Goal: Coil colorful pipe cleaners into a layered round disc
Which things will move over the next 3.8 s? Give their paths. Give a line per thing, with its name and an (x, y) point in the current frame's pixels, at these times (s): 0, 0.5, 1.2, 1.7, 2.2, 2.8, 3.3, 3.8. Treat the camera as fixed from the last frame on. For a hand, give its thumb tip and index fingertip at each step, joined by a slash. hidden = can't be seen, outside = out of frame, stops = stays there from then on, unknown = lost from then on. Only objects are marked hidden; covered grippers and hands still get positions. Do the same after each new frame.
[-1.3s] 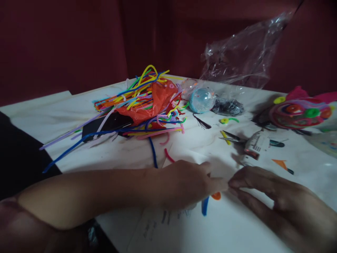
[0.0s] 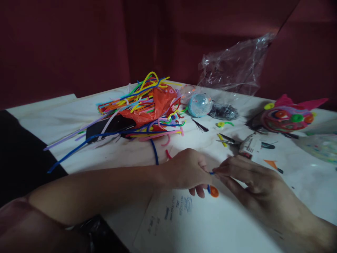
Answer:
short blue pipe cleaner: (210, 183) (213, 190) (212, 193) (212, 188) (207, 191) (208, 191) (210, 197) (213, 198)
left hand: (211, 184)/(208, 182) (213, 189)/(212, 182) (210, 187)/(211, 184) (207, 186)/(209, 187) (202, 187)/(197, 184) (208, 195)/(205, 189) (208, 192)/(204, 191) (204, 192)/(201, 193)
right hand: (226, 174)/(217, 179) (223, 176)/(216, 187) (222, 182)/(213, 189) (217, 182)/(212, 190) (223, 185)/(217, 191) (220, 195)/(209, 196) (219, 193)/(211, 195) (222, 193)/(215, 196)

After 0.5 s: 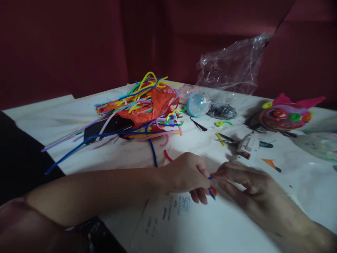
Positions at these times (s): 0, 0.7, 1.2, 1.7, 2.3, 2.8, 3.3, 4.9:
short blue pipe cleaner: (211, 190) (210, 192) (210, 188) (205, 191) (206, 191) (209, 197) (211, 198) (212, 195)
left hand: (211, 189)/(209, 182) (208, 187)/(209, 184) (205, 186)/(207, 187) (200, 187)/(195, 184) (206, 194)/(203, 189) (206, 192)/(202, 191) (202, 192)/(199, 193) (199, 202)/(197, 202)
right hand: (221, 176)/(214, 187) (220, 182)/(211, 189) (215, 181)/(210, 190) (221, 185)/(214, 191) (218, 195)/(207, 195) (217, 193)/(209, 195) (219, 192)/(213, 196) (225, 193)/(214, 194)

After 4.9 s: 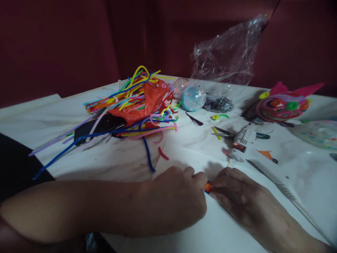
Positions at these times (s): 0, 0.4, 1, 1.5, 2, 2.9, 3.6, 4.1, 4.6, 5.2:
short blue pipe cleaner: (207, 191) (208, 191) (206, 190) (208, 192) (209, 193) (210, 183) (211, 183) (211, 182) (210, 181) (209, 180)
left hand: (194, 200)/(192, 199) (198, 196)/(195, 194) (199, 187)/(197, 186) (201, 187)/(198, 189) (203, 188)/(199, 189) (199, 209)/(198, 209) (197, 211)/(195, 211) (204, 213)/(199, 207) (203, 211)/(197, 206) (199, 211)/(195, 207)
right hand: (219, 188)/(209, 190) (218, 188)/(210, 191) (220, 187)/(212, 193) stops

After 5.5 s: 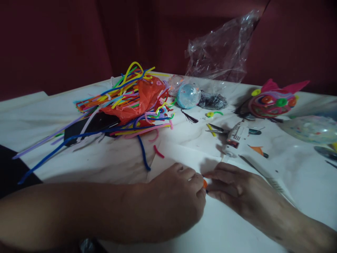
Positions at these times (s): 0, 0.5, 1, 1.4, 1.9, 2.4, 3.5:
short blue pipe cleaner: (206, 190) (203, 179) (203, 179) (203, 179) (203, 179) hidden (203, 179)
left hand: (196, 207)/(192, 204) (193, 209)/(190, 201) (194, 209)/(195, 199) (196, 214)/(193, 200) (197, 218)/(193, 204) (197, 207)/(193, 193) (195, 214)/(191, 205)
right hand: (215, 185)/(201, 179) (213, 184)/(204, 184) (214, 184)/(205, 185) (215, 184)/(206, 185) (214, 185)/(208, 193) (215, 184)/(205, 188) (215, 184)/(205, 185)

